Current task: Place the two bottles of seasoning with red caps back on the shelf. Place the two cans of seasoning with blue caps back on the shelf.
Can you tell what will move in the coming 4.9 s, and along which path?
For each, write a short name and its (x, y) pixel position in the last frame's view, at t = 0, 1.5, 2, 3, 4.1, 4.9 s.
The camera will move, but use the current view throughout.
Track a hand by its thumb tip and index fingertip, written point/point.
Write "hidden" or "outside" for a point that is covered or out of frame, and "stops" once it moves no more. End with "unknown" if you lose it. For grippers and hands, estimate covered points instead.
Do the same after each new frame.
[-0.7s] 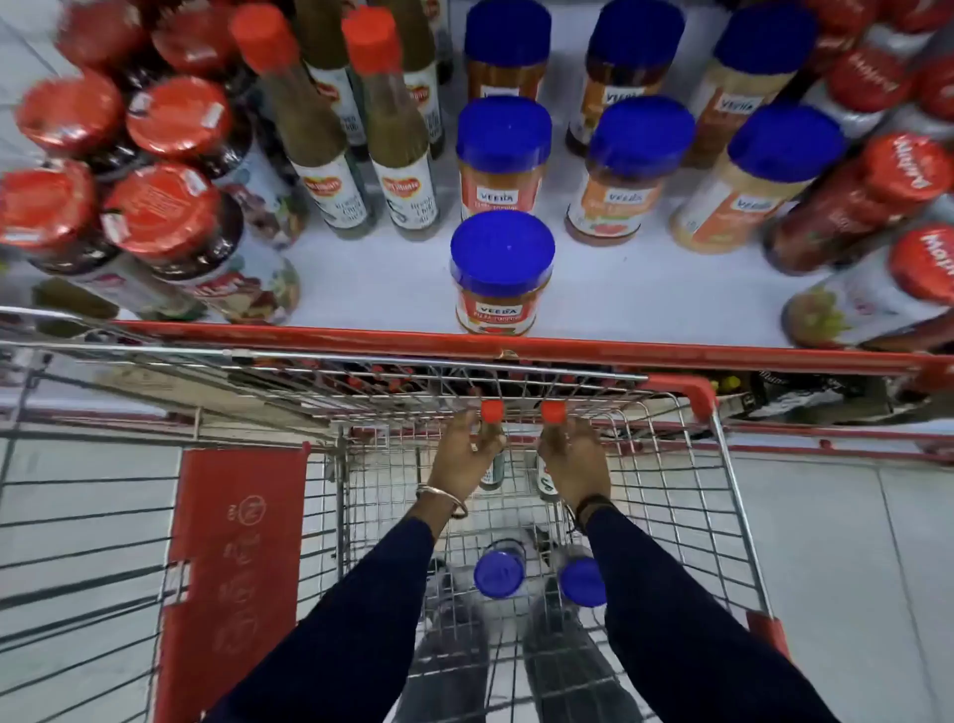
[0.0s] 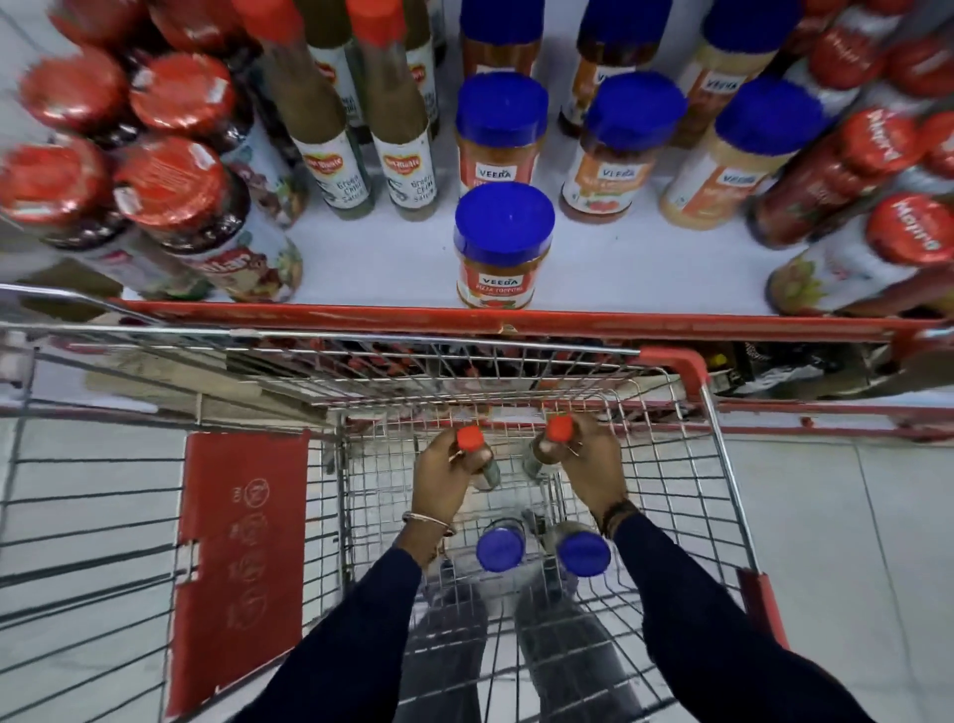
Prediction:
green sauce bottle with red cap: (479, 458) (303, 225) (302, 216) stops
green sauce bottle with red cap: (547, 449) (389, 224) stops
blue-capped jar with green label: (502, 544) (502, 544) (502, 544) (512, 541) (675, 232) (664, 250)
blue-capped jar with orange label: (578, 549) (578, 549) (578, 549) (572, 539) (784, 228) (748, 250)
left hand: (484, 453)/(475, 441) (290, 186)/(244, 107) (357, 337)/(297, 254) (506, 572)/(501, 521) (708, 257)/(729, 149) (654, 269)/(668, 183)
right hand: (542, 448)/(555, 425) (359, 191)/(373, 114) (444, 329)/(465, 255) (589, 565)/(569, 518) (806, 266)/(831, 159) (763, 257)/(799, 144)

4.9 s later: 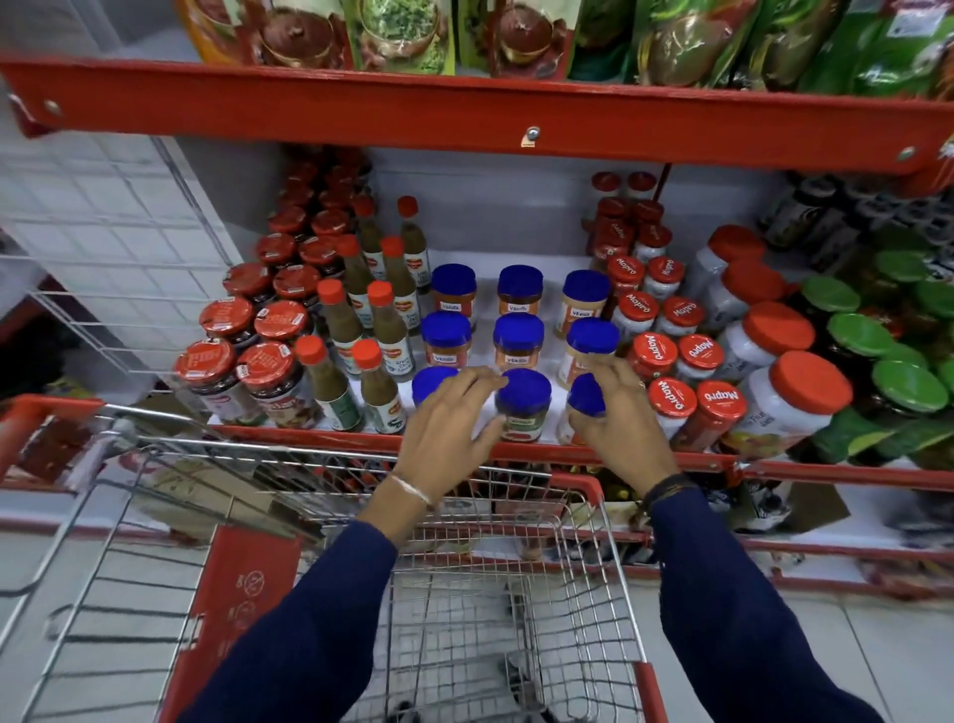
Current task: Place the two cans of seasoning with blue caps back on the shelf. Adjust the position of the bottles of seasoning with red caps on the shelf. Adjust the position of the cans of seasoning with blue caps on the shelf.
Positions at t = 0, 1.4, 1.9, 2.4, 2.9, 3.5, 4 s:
left hand: (500, 414)/(503, 374) (328, 374)/(316, 342) (327, 376)/(317, 332) (475, 441)/(481, 415) (472, 404)/(500, 387) (563, 434)/(566, 414) (536, 404)/(560, 406)
right hand: (572, 411)/(581, 355) (350, 377)/(373, 360) (350, 382)/(371, 358) (522, 432)/(542, 413) (551, 409)/(536, 395) (635, 443)/(621, 423) (660, 421)/(619, 402)

